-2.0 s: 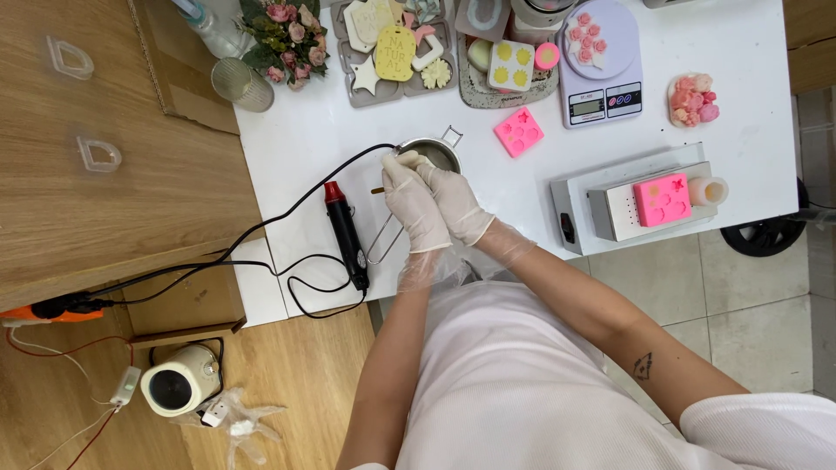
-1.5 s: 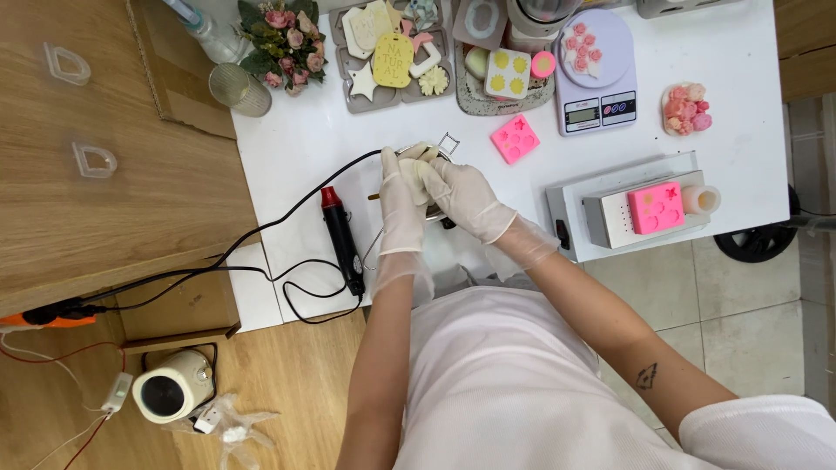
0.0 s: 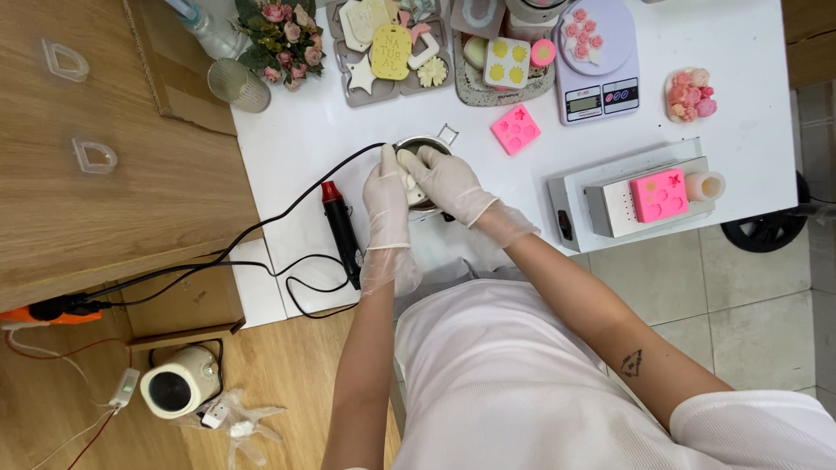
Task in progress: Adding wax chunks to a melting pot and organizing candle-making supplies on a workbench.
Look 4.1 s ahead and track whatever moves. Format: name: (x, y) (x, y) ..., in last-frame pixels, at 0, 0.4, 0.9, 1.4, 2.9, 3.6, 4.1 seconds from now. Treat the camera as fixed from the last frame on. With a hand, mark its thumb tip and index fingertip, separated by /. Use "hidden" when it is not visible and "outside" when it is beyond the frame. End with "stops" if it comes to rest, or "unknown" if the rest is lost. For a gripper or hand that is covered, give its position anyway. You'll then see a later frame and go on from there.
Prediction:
white wax slab: (411, 185) (417, 179) (417, 187) (420, 183) (386, 173) (413, 184) (414, 192)
left hand: (384, 148)/(405, 158) (398, 157)/(403, 155) (401, 161)/(404, 167) (405, 159)/(406, 159) (378, 173)/(378, 168) (397, 160)/(401, 164) (398, 165)/(414, 182)
right hand: (404, 159)/(419, 167) (410, 141)/(412, 163) (407, 154)/(408, 185) (414, 149)/(411, 173) (420, 184)/(431, 177) (410, 150)/(403, 173) (409, 154)/(410, 172)

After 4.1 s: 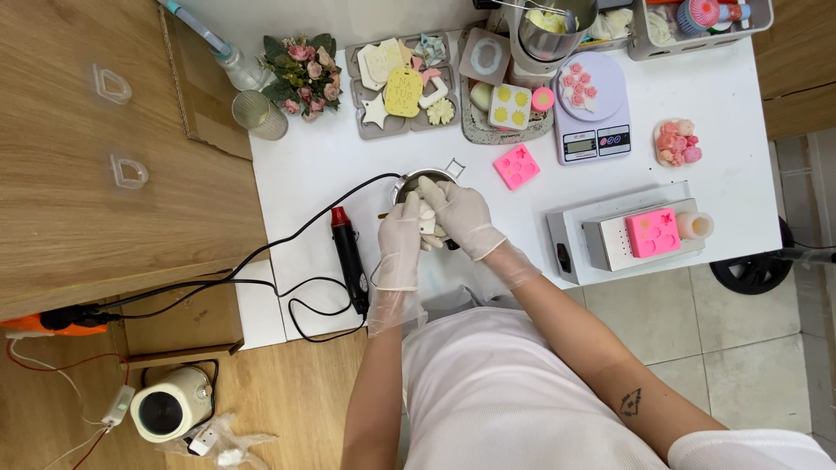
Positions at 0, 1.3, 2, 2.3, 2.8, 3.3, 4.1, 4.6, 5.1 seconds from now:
white wax slab: (426, 219) (433, 214) (430, 203) (427, 206) (410, 209) (423, 212) (426, 204) (429, 213) (433, 211)
left hand: (412, 194)/(426, 210) (424, 191)/(427, 202) (425, 187)/(431, 215) (417, 184)/(427, 193) (396, 193)/(402, 195) (411, 196)/(416, 180) (409, 190)/(418, 185) (413, 180)/(429, 205) (429, 189)/(428, 216)
right hand: (424, 184)/(423, 200) (430, 188)/(428, 212) (433, 191)/(432, 216) (429, 185)/(428, 209) (421, 213)/(434, 200) (429, 191)/(429, 200) (433, 183)/(430, 193) (420, 188)/(431, 225) (426, 198)/(434, 225)

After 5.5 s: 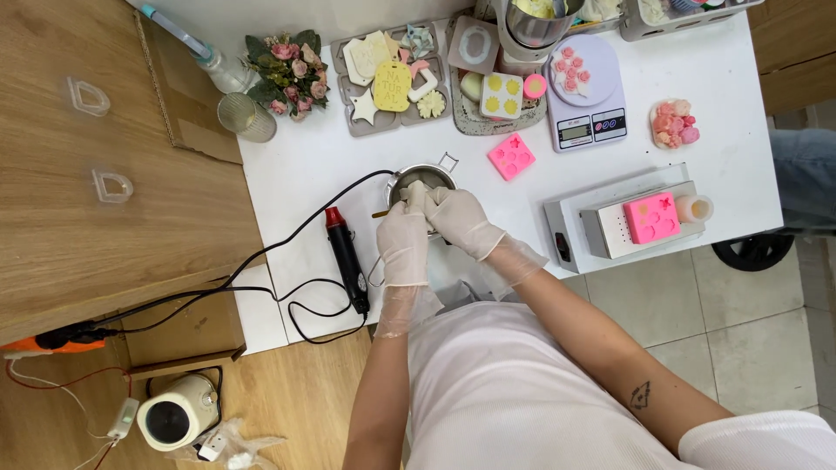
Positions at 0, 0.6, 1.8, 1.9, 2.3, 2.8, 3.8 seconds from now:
white wax slab: (423, 204) (407, 201) (406, 201) (402, 202) (413, 204) (419, 197) (432, 183)
left hand: (412, 196)/(417, 211) (386, 189)/(407, 199) (382, 180)/(405, 189) (377, 183)/(406, 192) (400, 185)/(418, 196) (412, 208)/(407, 188) (396, 191)/(410, 181)
right hand: (418, 196)/(428, 215) (421, 198)/(437, 198) (416, 185)/(425, 201) (415, 194)/(431, 201) (413, 191)/(419, 199) (412, 186)/(423, 197) (439, 163)/(428, 187)

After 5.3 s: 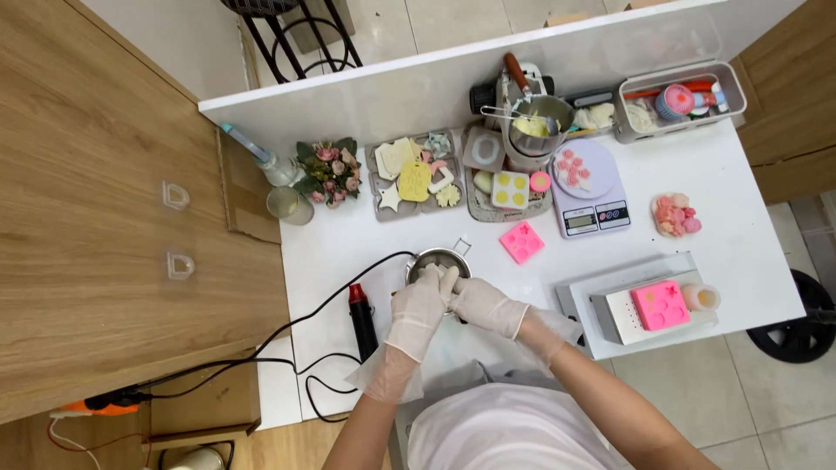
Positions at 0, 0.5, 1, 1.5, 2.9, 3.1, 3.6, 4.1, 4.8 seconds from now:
left hand: (454, 274)/(434, 281) (441, 272)/(431, 278) (464, 297)/(433, 295) (450, 282)/(431, 299) (425, 277)/(432, 276) (431, 284)/(436, 280) (434, 280)/(433, 277) (433, 280)/(435, 274) (440, 287)/(434, 301)
right hand: (439, 285)/(450, 306) (430, 296)/(430, 289) (438, 308)/(438, 311) (441, 290)/(449, 301) (444, 277)/(451, 286) (440, 275)/(438, 288) (434, 298)/(432, 287) (439, 290)/(446, 293) (443, 301)/(447, 299)

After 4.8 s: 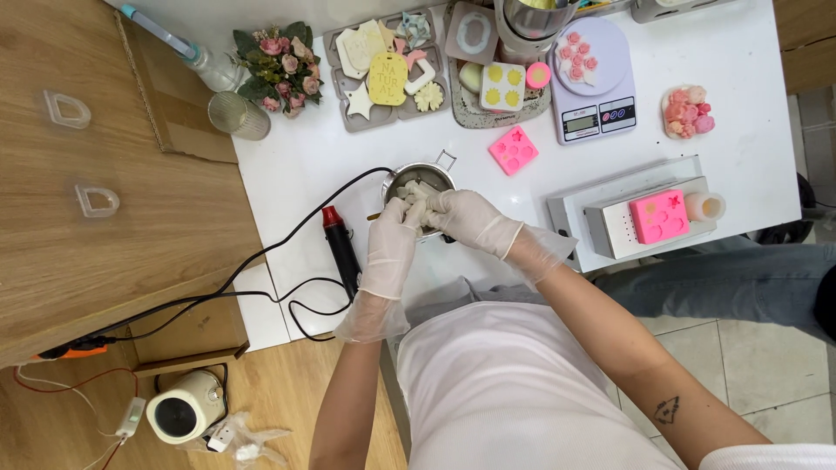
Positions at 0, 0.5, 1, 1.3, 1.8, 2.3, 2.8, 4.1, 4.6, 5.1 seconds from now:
left hand: (421, 204)/(415, 218) (419, 200)/(408, 209) (433, 240)/(406, 219) (410, 220)/(408, 221) (418, 232)/(405, 217) (402, 222)/(391, 227) (422, 249)/(445, 259) (443, 272)/(451, 283) (422, 232)/(414, 225) (433, 237)/(425, 230)
right hand: (424, 219)/(428, 217) (422, 220)/(427, 220) (418, 219)/(436, 220) (425, 227)/(432, 222) (428, 224)/(450, 218) (439, 207)/(451, 204) (444, 229)/(458, 232) (473, 246)/(480, 254) (465, 239)/(472, 232) (429, 211)/(431, 198)

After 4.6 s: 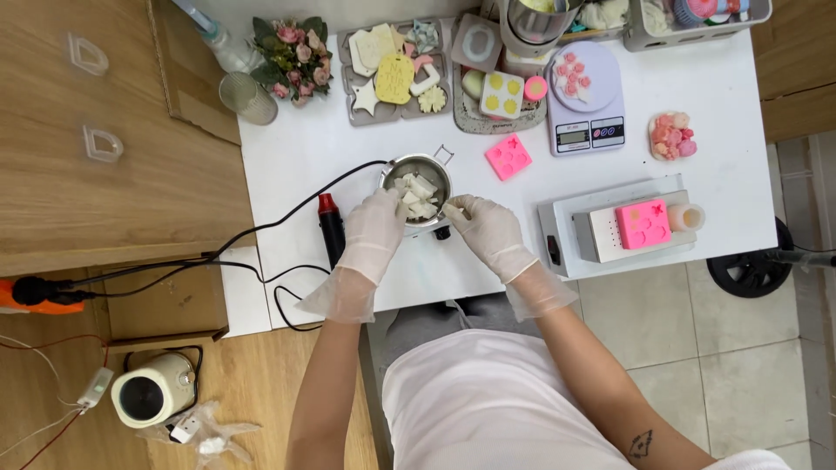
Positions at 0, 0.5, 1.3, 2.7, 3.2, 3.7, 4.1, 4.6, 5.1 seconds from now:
white bear-shaped wax figure: hidden hidden (426, 183) (398, 181) (384, 170) (395, 178) (385, 181) (392, 184) (392, 184)
left hand: (405, 205)/(398, 200) (414, 205)/(408, 201) (374, 197)/(372, 188) (405, 203)/(413, 171) (396, 187)/(397, 155) (384, 163)/(380, 162) (378, 157)/(380, 163) (382, 162)/(392, 172) (374, 157)/(391, 161)
right hand: (445, 210)/(453, 208) (414, 187)/(416, 175) (441, 156)/(442, 161) (398, 178)/(401, 181) (418, 155)/(423, 157) (411, 161)/(402, 178) (391, 149)/(398, 177) (406, 151)/(406, 178) (399, 149)/(399, 171)

